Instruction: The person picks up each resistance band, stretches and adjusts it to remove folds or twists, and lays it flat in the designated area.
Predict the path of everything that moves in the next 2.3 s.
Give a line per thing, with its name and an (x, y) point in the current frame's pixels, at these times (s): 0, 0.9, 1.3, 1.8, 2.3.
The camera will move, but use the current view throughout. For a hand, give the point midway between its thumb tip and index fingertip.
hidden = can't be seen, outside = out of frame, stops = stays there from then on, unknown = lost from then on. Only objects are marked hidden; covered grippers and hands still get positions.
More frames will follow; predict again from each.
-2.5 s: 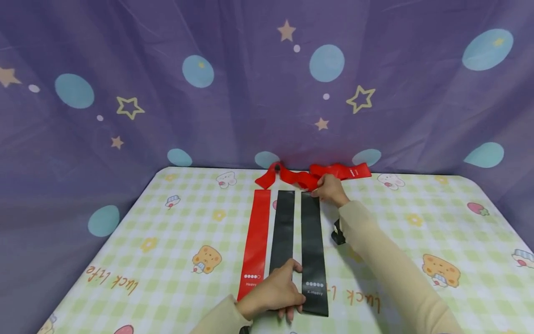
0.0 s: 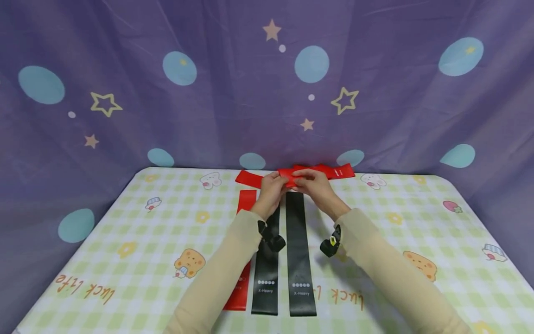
red resistance band: (263, 181) (267, 178) (274, 175) (273, 170) (283, 166)
left hand: (283, 175) (270, 180) (270, 179) (263, 168) (267, 182)
right hand: (288, 177) (282, 172) (280, 159) (282, 144) (293, 127)

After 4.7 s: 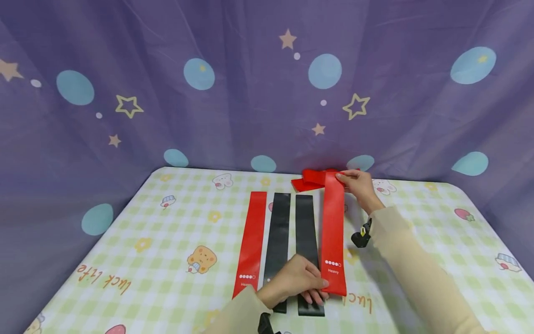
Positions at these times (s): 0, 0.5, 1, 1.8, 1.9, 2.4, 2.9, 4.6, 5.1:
red resistance band: (333, 229) (332, 244) (330, 250) (334, 249) (334, 249) (336, 249) (333, 243) (340, 244) (340, 244)
red resistance band: (319, 175) (319, 175) (319, 175) (319, 175) (319, 175) (319, 175) (319, 175) (327, 172) (335, 169)
left hand: (324, 286) (329, 303) (327, 310) (329, 311) (328, 312) (329, 312) (328, 305) (326, 244) (330, 216)
right hand: (331, 175) (326, 190) (322, 196) (323, 198) (323, 198) (324, 197) (334, 190) (346, 185) (343, 190)

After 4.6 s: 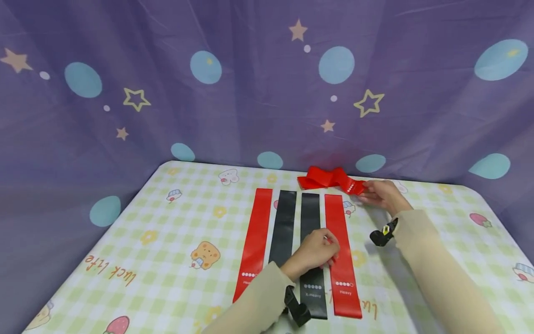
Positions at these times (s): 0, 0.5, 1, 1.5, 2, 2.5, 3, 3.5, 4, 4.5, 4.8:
red resistance band: (336, 176) (336, 177) (335, 177) (335, 186) (332, 194) (328, 211) (325, 229) (326, 235) (340, 239) (363, 245) (368, 252)
left hand: (332, 246) (337, 217) (339, 192) (329, 189) (322, 184) (314, 182) (316, 183) (315, 182) (326, 182) (343, 190) (348, 197)
right hand: (355, 185) (351, 190) (349, 198) (339, 212) (336, 231) (332, 256) (329, 279) (324, 297) (342, 301) (367, 310) (377, 315)

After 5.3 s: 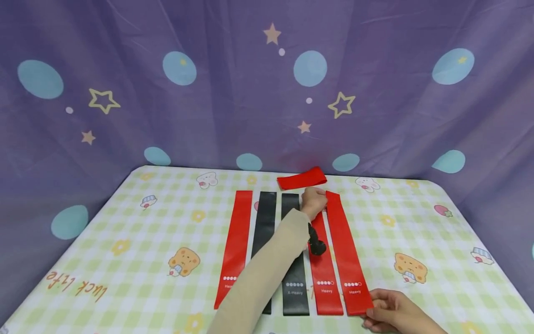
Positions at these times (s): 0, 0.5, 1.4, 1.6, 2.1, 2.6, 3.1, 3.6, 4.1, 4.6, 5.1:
red resistance band: (304, 179) (304, 179) (304, 179) (304, 179) (304, 179) (304, 179) (304, 179) (303, 176) (306, 176) (289, 178) (294, 177)
left hand: (320, 196) (316, 192) (290, 186) (282, 185) (272, 185) (269, 188) (264, 194) (262, 200) (260, 197) (279, 195) (280, 179)
right hand: (354, 306) (364, 317) (370, 286) (363, 274) (333, 241) (309, 213) (291, 193) (280, 183) (283, 181) (293, 167) (295, 161)

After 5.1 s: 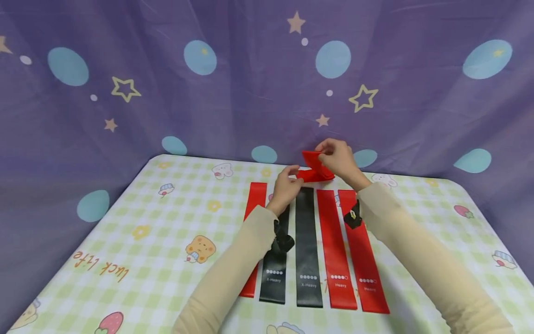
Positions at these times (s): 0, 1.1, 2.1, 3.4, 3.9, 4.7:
red resistance band: (317, 171) (308, 171) (324, 187) (333, 201) (337, 205) (352, 212)
left hand: (296, 173) (297, 183) (307, 213) (310, 223) (305, 233) (324, 256)
right hand: (313, 155) (326, 135) (347, 148) (367, 164) stops

